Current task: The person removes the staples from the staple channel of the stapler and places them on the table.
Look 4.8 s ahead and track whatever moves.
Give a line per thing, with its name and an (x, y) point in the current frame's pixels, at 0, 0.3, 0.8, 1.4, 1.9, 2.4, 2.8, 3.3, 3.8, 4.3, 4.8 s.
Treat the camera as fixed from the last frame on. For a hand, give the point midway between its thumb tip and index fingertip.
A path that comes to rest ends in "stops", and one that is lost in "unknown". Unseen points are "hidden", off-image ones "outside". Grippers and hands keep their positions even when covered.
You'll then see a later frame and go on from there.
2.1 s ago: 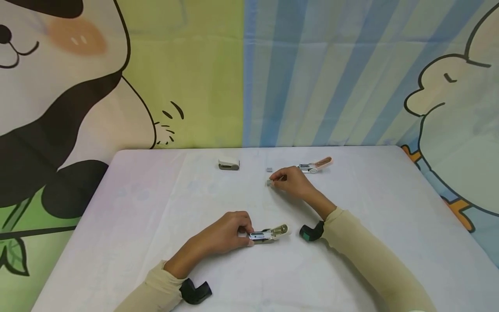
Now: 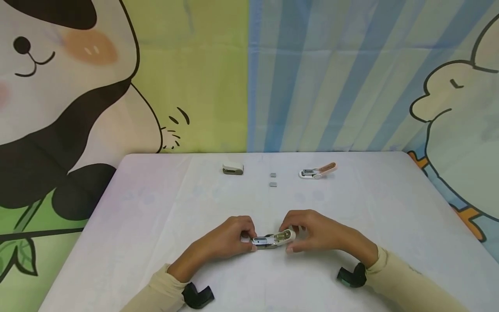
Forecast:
white and olive mini stapler: (270, 240) (272, 238) (280, 219) (303, 202) (314, 189) (323, 182) (325, 181) (320, 183) stops
left hand: (254, 247) (256, 246) (267, 225) (287, 207) (299, 194) (306, 187) (307, 186) (272, 180) (248, 171) (222, 166) (220, 168)
right hand: (281, 242) (283, 239) (295, 218) (316, 202) (326, 189) (333, 183) (334, 180) (336, 169) (311, 164) (272, 164) (248, 165)

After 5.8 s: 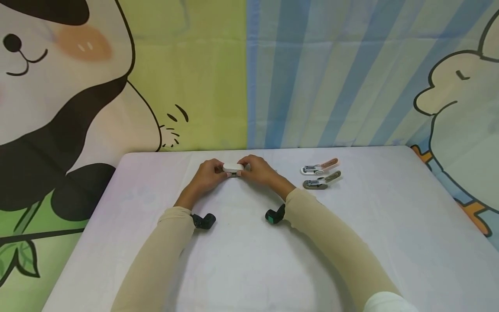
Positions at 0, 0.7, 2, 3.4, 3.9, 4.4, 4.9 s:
white and gray mini stapler: (233, 170) (238, 177) (264, 218) (266, 228) (265, 227) stops
left hand: (225, 171) (231, 181) (254, 224) (259, 236) stops
right hand: (235, 169) (242, 178) (268, 222) (259, 234) stops

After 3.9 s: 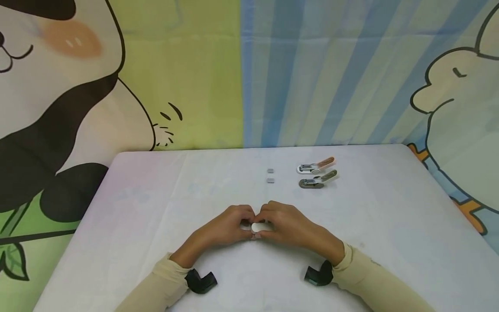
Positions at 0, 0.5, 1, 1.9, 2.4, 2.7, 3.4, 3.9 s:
white and gray mini stapler: (260, 228) (258, 228) (257, 229) (263, 228) (268, 231) (270, 231) (260, 232) (259, 233)
right hand: (253, 232) (254, 231) (253, 232) (263, 229) (280, 227) (288, 232) (261, 234) (262, 236)

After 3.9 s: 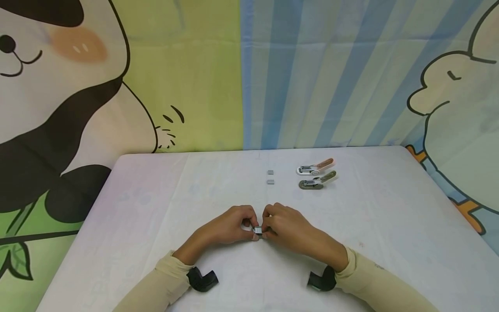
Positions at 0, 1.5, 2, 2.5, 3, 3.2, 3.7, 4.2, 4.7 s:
white and gray mini stapler: (260, 232) (257, 230) (264, 231) (270, 229) stops
small silver staple strip: (258, 231) (258, 229) (266, 214) (272, 199) (275, 195) (271, 192) stops
right hand: (262, 236) (258, 229) (264, 215) (273, 200) (274, 196) (272, 191) (267, 192) (270, 193) (275, 195)

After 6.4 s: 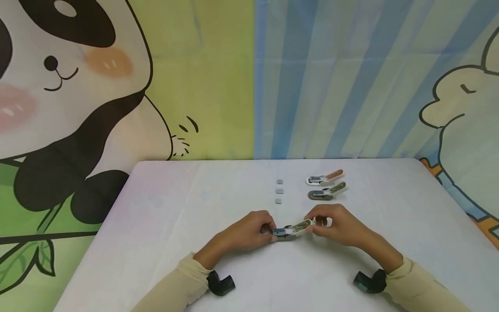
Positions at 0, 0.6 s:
white and gray mini stapler: (290, 231) (321, 213)
left hand: (273, 237) (304, 216)
right hand: (305, 227) (337, 209)

